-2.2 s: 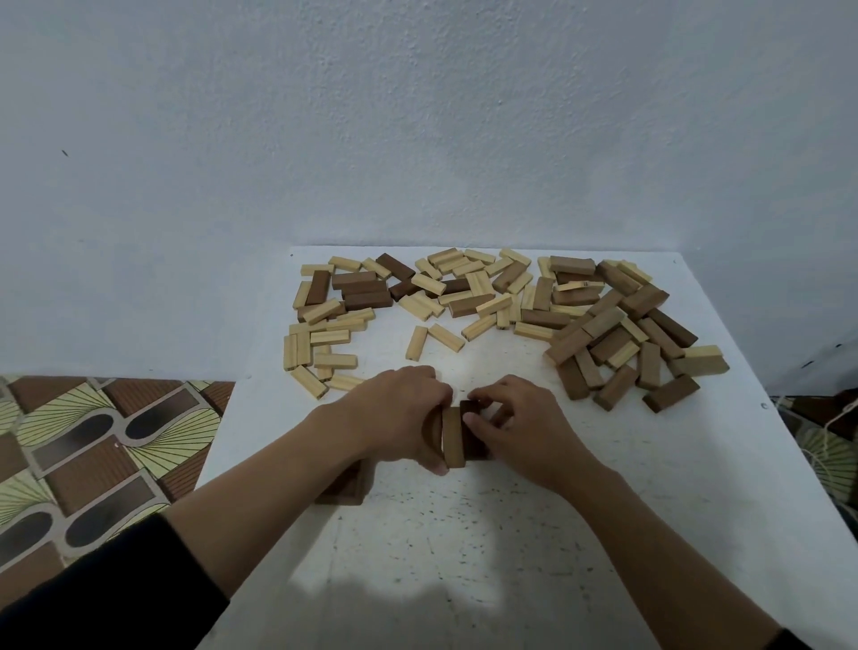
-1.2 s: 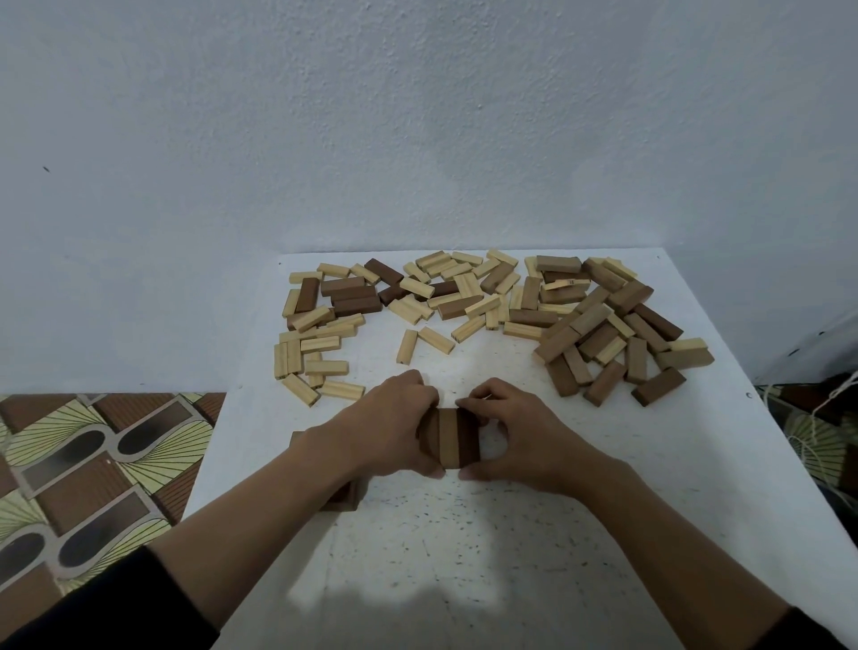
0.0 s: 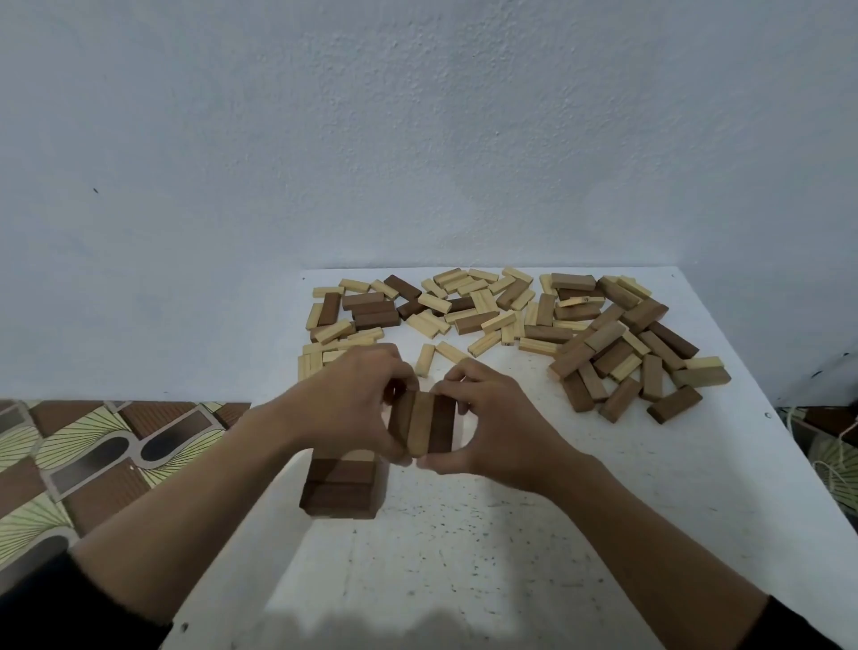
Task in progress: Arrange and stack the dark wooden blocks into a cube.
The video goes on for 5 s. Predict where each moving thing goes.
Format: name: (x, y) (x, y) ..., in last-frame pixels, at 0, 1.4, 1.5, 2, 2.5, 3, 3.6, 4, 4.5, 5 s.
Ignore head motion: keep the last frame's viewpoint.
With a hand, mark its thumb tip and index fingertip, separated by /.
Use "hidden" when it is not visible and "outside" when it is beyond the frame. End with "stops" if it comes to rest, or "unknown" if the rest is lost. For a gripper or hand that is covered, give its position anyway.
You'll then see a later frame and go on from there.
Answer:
row of three wooden blocks (brown, tan, dark): (421, 423) (333, 468) stops
left hand: (418, 455)/(420, 398) (325, 510)/(339, 422) (321, 507)/(332, 410) (273, 470)/(299, 432) (299, 482)/(307, 433) (305, 487)/(307, 434) (366, 525)/(296, 415) (365, 519)/(309, 421) (360, 514)/(309, 422) (347, 508)/(309, 426)
right hand: (414, 465)/(421, 401) (324, 515)/(342, 423) (329, 500)/(350, 415) (378, 471)/(386, 419) (368, 475)/(370, 419) (367, 477)/(369, 421) (388, 448)/(361, 431) (383, 445)/(360, 431) stops

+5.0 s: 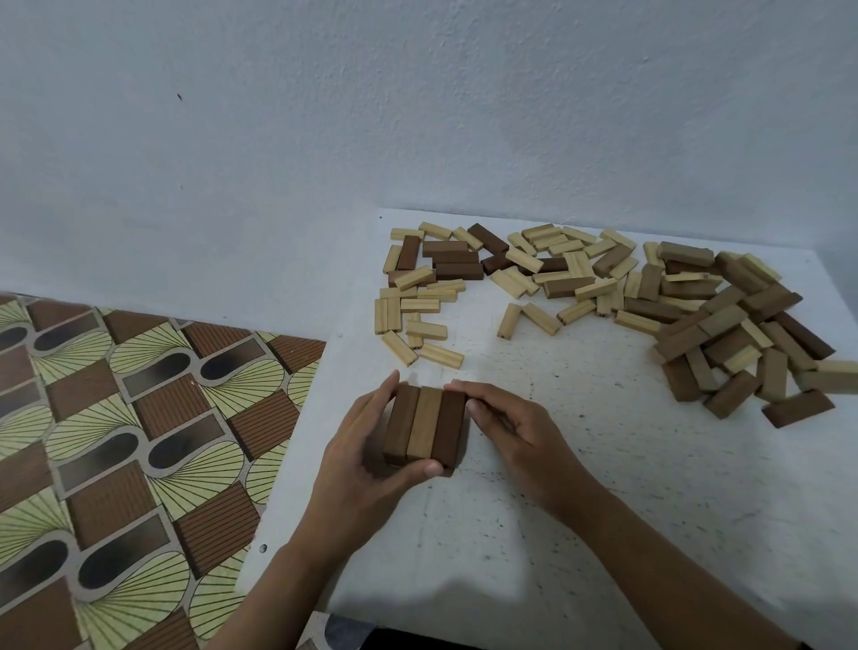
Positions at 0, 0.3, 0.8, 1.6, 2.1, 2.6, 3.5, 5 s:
dark brown wooden block: (459, 272) (459, 272) (459, 272) (458, 275) (496, 289) (537, 310) (584, 419) hidden
light brown wooden block: hidden hidden hidden (423, 274) (421, 276) (447, 313) (505, 398) (510, 400)
dark brown wooden block: (454, 259) (454, 259) (454, 259) (454, 259) (454, 259) (454, 259) (454, 259) (478, 349)
left hand: (443, 468)/(399, 375) (421, 439)/(403, 368) (397, 284)/(408, 260) (398, 275)/(411, 275) (411, 279)/(413, 274) (448, 261)/(462, 236) (508, 331)/(498, 330) (494, 353)/(501, 333)
right hand: (470, 404)/(448, 386) (476, 389)/(452, 375) (479, 282)/(466, 264) (480, 285)/(467, 274) (502, 301)/(504, 273) (535, 323)/(544, 283) (552, 346)/(554, 345) (496, 404)/(493, 366)

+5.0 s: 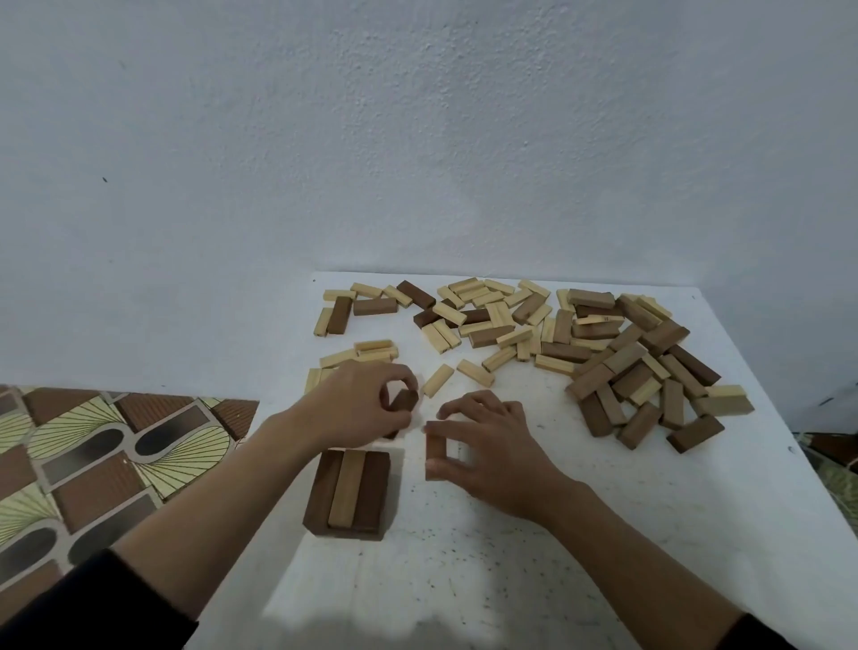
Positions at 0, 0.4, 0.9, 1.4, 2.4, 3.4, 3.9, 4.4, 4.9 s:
dark brown wooden block: hidden (495, 446) (501, 451) (495, 454) (490, 469) (545, 499) (541, 495) stops
light brown wooden block: (436, 454) (464, 444) (481, 449) (476, 450) (487, 451) (542, 478) (540, 473) stops
dark brown wooden block: (401, 407) (436, 439) (461, 446) (460, 442) (489, 431) (542, 458) (541, 454) stops
left hand: (416, 410)/(423, 389) (454, 447)/(448, 413) (467, 478)/(472, 423) (480, 484)/(470, 431) (477, 483)/(480, 432) (542, 483)/(527, 415) (528, 497)/(491, 429) (523, 492)/(503, 436) (521, 491)/(501, 439)
right hand: (422, 460)/(420, 421) (467, 437)/(461, 413) (493, 488)/(485, 410) (473, 490)/(478, 421) (486, 476)/(499, 437) (534, 510)/(537, 438) (558, 510)/(577, 436) (557, 502)/(574, 439) (550, 492)/(571, 443)

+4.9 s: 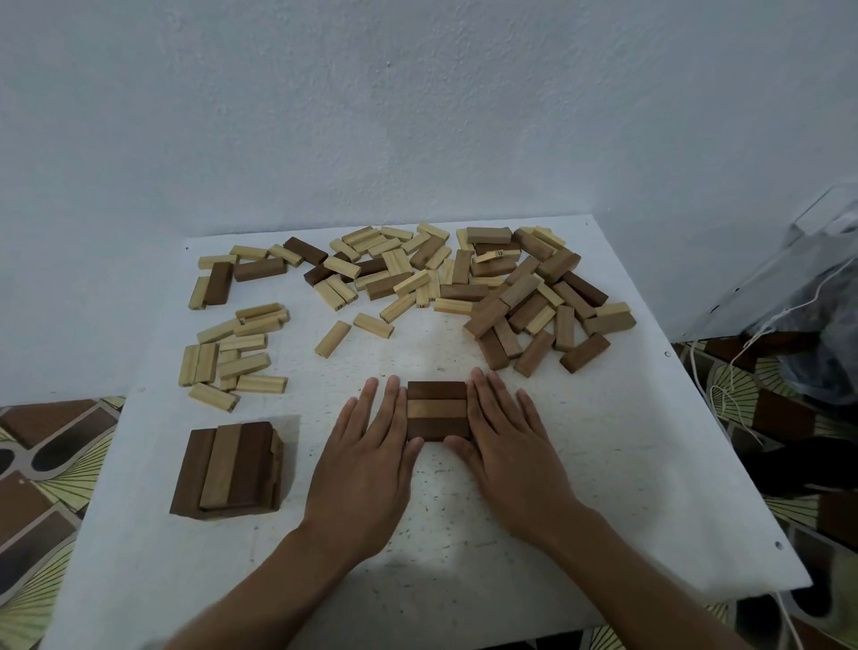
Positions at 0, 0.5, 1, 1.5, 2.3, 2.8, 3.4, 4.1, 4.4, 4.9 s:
dark brown wooden block: (437, 429) (437, 429) (436, 429) (437, 429) (439, 430) (424, 431) (239, 446) (214, 484) stops
light brown wooden block: (437, 409) (437, 409) (437, 410) (437, 409) (438, 410) (423, 408) (241, 418) (215, 457) stops
dark brown wooden block: (437, 390) (437, 390) (437, 390) (436, 391) (438, 391) (422, 386) (243, 392) (217, 431) stops
left hand: (419, 434)/(401, 387) (418, 436)/(402, 390) (414, 434)/(400, 390) (430, 438)/(402, 365) (435, 442)/(417, 382) (423, 445)/(404, 385) (217, 471)/(223, 390) (188, 512)/(206, 424) (185, 518)/(202, 425) (192, 530)/(216, 407)
right hand: (447, 430)/(471, 380) (448, 432)/(469, 380) (447, 432)/(470, 384) (452, 434)/(477, 356) (455, 444)/(456, 370) (443, 447)/(438, 373) (259, 469)/(270, 373) (221, 505)/(240, 402) (220, 504)/(239, 402) (223, 514)/(248, 385)

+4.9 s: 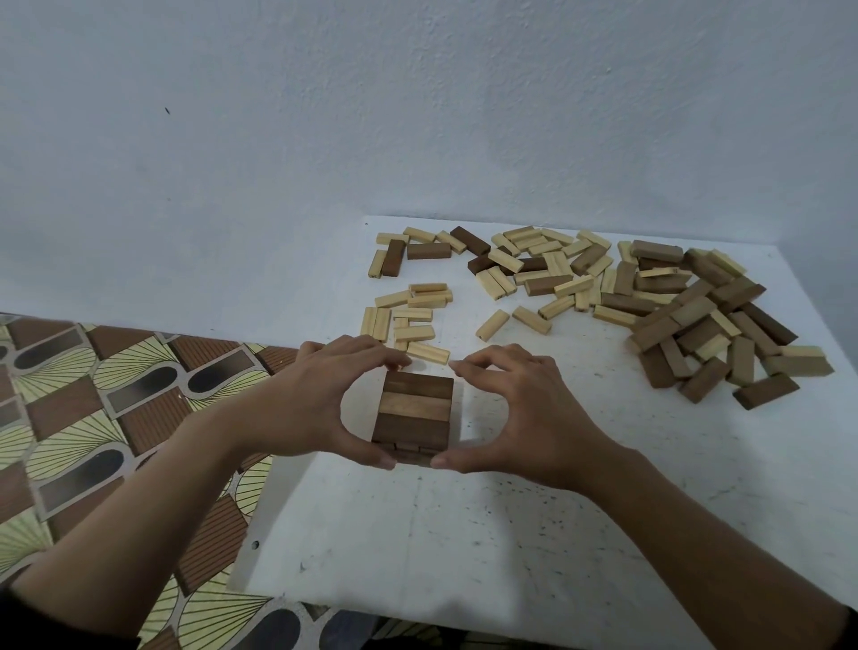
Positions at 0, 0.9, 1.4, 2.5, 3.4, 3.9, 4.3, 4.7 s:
reddish dark brown wooden block: (393, 257) (393, 257) (393, 257) (406, 252) hidden hidden (491, 351) (489, 363)
medium brown wooden block: (429, 251) (429, 251) (429, 251) (429, 251) (440, 262) (495, 323) (517, 376) (496, 385)
dark brown wooden block: (480, 264) (480, 264) (480, 264) hidden (471, 279) (523, 311) (536, 367) (552, 382)
left hand: (399, 462)/(416, 362) (402, 454)/(409, 377) (409, 410)/(413, 356) (419, 270)/(426, 251) (433, 272)/(429, 274) (493, 323)/(480, 315) (503, 379)/(513, 361) (487, 336)/(491, 333)
right hand: (428, 455)/(444, 350) (417, 453)/(436, 371) (439, 400)/(452, 353) (493, 290)/(474, 271) (477, 287)/(477, 277) (527, 320)/(531, 305) (542, 382)/(537, 355) (507, 376)/(499, 344)

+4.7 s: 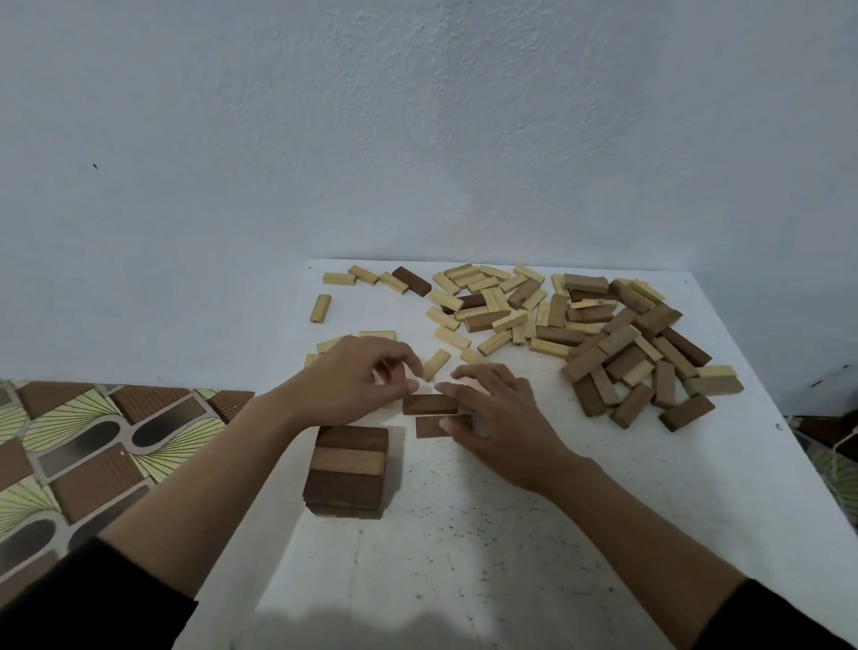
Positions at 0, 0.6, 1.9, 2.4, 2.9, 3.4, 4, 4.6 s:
reddish dark brown wooden block: (429, 403) hidden (524, 460) (517, 461) (522, 468) (521, 461) (521, 462) (523, 468)
medium brown wooden block: (436, 426) hidden (529, 483) (538, 461) (543, 461) stops
dark brown wooden block: (494, 417) (522, 445) (536, 444) (504, 434) (499, 456) (502, 461) stops
left hand: (420, 380)/(424, 377) (512, 427)/(517, 418) (507, 486)/(510, 413) (524, 498)/(501, 426) (519, 497)/(496, 405) (517, 501)/(501, 419) (517, 499)/(506, 429) (523, 499)/(511, 431)
right hand: (445, 417)/(438, 385) (500, 449)/(494, 427) (532, 459)/(515, 418) (546, 458)/(540, 423) (529, 504)/(524, 410) (525, 499)/(519, 411) (520, 496)/(511, 427) (524, 506)/(509, 429)

